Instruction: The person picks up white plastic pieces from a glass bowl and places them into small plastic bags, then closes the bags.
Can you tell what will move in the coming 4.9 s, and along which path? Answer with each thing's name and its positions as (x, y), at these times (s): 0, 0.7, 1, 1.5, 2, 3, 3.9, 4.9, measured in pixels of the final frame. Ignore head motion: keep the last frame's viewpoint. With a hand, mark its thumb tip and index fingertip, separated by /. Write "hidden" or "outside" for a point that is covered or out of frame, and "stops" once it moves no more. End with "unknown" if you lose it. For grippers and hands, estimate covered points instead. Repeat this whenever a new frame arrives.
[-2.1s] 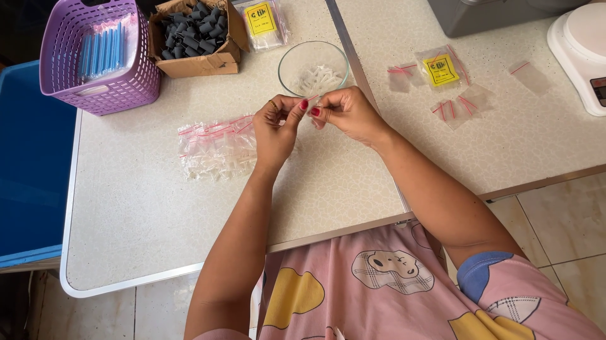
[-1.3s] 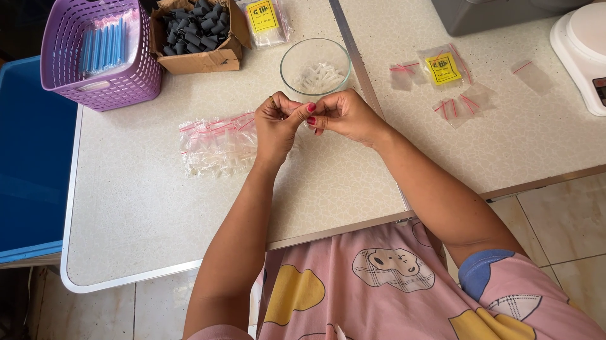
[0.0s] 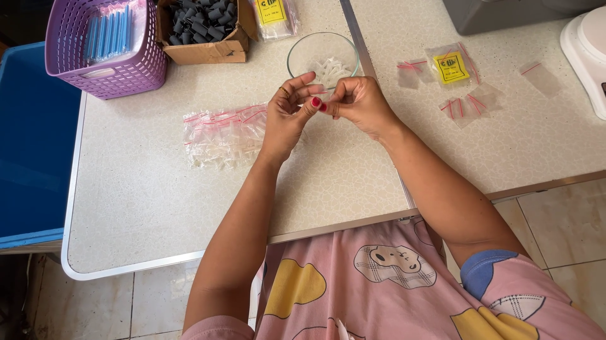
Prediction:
small clear zip bag with red strip: (321, 105) (321, 102) (327, 109) (326, 109) (328, 107) (327, 110) (312, 98) (307, 98)
left hand: (324, 97)/(313, 73) (321, 100)/(326, 102) (328, 113)/(327, 110) (327, 113)/(324, 113) (326, 111)/(323, 112) (337, 119)/(328, 103) (322, 107)/(310, 97) (320, 102)/(306, 92)
right hand: (318, 108)/(327, 104) (322, 101)/(325, 94) (326, 112)/(327, 101) (328, 111)/(330, 102) (334, 105)/(335, 101) (334, 109)/(335, 104) (317, 78)/(315, 85) (332, 60)/(326, 72)

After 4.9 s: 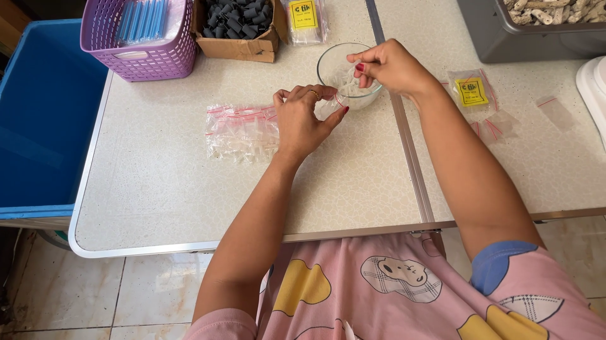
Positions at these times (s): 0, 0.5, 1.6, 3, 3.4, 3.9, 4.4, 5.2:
small clear zip bag with red strip: (334, 102) (339, 103) (352, 97) (350, 106) (350, 107) (351, 109) (348, 110) (342, 106)
small white plastic piece: (353, 73) (361, 91) (353, 96) (349, 114) (349, 115) hidden hidden hidden
left hand: (347, 107)/(334, 96) (353, 109)/(340, 96) (351, 103)/(344, 96) (345, 97)/(344, 97) (345, 97)/(343, 99) stops
right hand: (362, 68)/(354, 80) (361, 91)/(361, 86) (358, 94)/(357, 98) (359, 102)/(359, 97) (357, 104)/(358, 101) (357, 107)/(358, 104) (348, 107)/(351, 106) (338, 117)/(343, 104)

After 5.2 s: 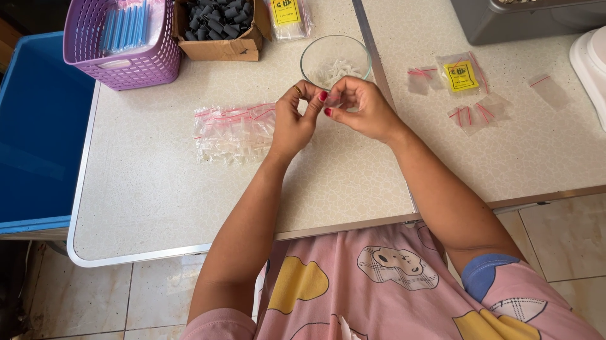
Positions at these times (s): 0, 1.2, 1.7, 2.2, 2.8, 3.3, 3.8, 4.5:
small clear zip bag with red strip: (327, 102) (288, 125) hidden hidden hidden hidden hidden hidden
small clear zip bag with red strip: (434, 78) (434, 78) (429, 80) (425, 81) (449, 68) (354, 82) (330, 102) (339, 113)
left hand: (327, 92)/(327, 98) (291, 111)/(292, 109) (308, 104)/(294, 95) (312, 102)/(301, 97) (318, 102)/(311, 100) (339, 104)/(331, 83) (327, 98)/(328, 98) (339, 106)/(336, 94)
right hand: (324, 114)/(328, 100) (343, 116)/(343, 111) (399, 85)/(411, 78) (439, 85)/(425, 77) (472, 69)/(457, 70) (362, 82)/(364, 74) (327, 103)/(326, 103) (331, 113)/(338, 112)

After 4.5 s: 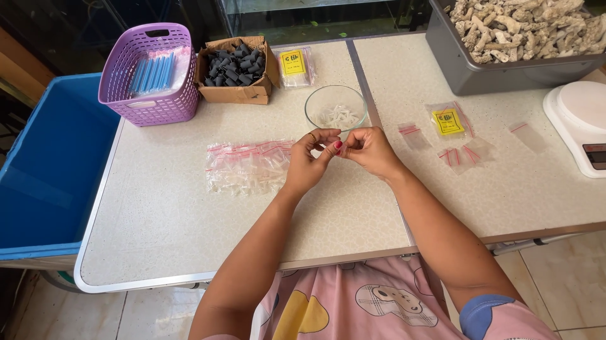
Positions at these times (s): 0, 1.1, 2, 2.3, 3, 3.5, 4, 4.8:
left hand: (342, 144)/(339, 133) (341, 144)/(330, 143) (347, 149)/(341, 145) (335, 136)/(343, 132) (340, 135)/(335, 135) (339, 138)/(337, 133) (339, 140)/(340, 137) (339, 149)/(336, 142)
right hand: (334, 150)/(341, 149) (325, 162)/(324, 152) (330, 162)/(333, 156) (335, 155)/(336, 152) (333, 149)/(338, 146) (329, 148)/(337, 149) (341, 147)/(338, 142) (342, 142)/(342, 139)

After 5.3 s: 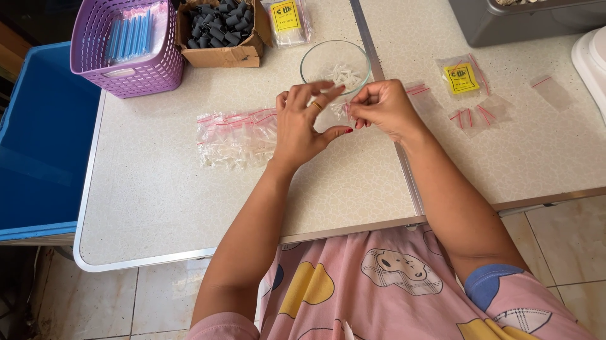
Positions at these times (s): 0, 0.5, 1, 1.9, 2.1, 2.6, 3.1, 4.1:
small clear zip bag with red strip: (341, 110) (321, 106) (309, 92) (312, 95) (312, 96) (316, 102) (318, 101) (326, 96)
small white plastic piece: hidden hidden hidden (328, 74) (328, 63) (329, 88) (326, 93) (325, 97)
left hand: (351, 130)/(343, 88) (333, 113)/(321, 101) (317, 97)/(304, 84) (320, 100)/(308, 88) (321, 100)/(308, 89) (331, 106)/(318, 94) (330, 104)/(318, 92) (325, 102)/(320, 99)
right hand: (343, 110)/(349, 106) (353, 77)/(354, 72) (322, 106)/(321, 87) (327, 71)/(329, 69) (329, 59)/(326, 55) (328, 82)/(335, 75) (328, 86)/(332, 85) (337, 93)/(337, 89)

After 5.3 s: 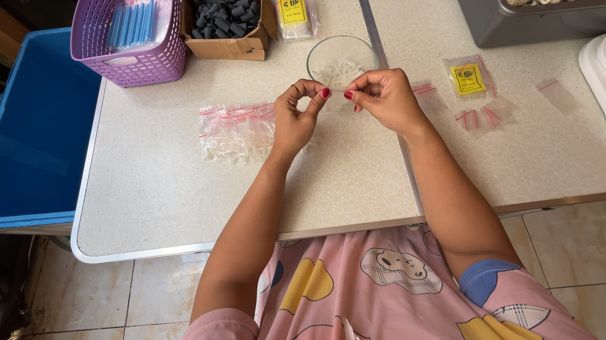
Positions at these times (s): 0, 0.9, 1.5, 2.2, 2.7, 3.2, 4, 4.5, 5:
small clear zip bag with red strip: (336, 101) (336, 105) (337, 107) (335, 107) (328, 102) (290, 125) hidden hidden hidden
small clear zip bag with red strip: (428, 97) (428, 97) (428, 97) (428, 97) (428, 97) (430, 94) (433, 91) (440, 71) (343, 87)
left hand: (328, 90)/(327, 92) (333, 94)/(332, 96) (337, 97)/(335, 98) (336, 99)/(334, 98) (325, 92)/(324, 95) (292, 109)/(291, 107) (306, 102)/(293, 95) (305, 84)/(297, 81) (347, 105)/(341, 87)
right hand: (344, 94)/(345, 91) (340, 99)/(341, 99) (342, 103)/(343, 103) (340, 100)/(342, 101) (326, 118)/(330, 112) (401, 81)/(404, 81) (445, 91)/(434, 86) (448, 65)/(444, 67) (343, 94)/(347, 89)

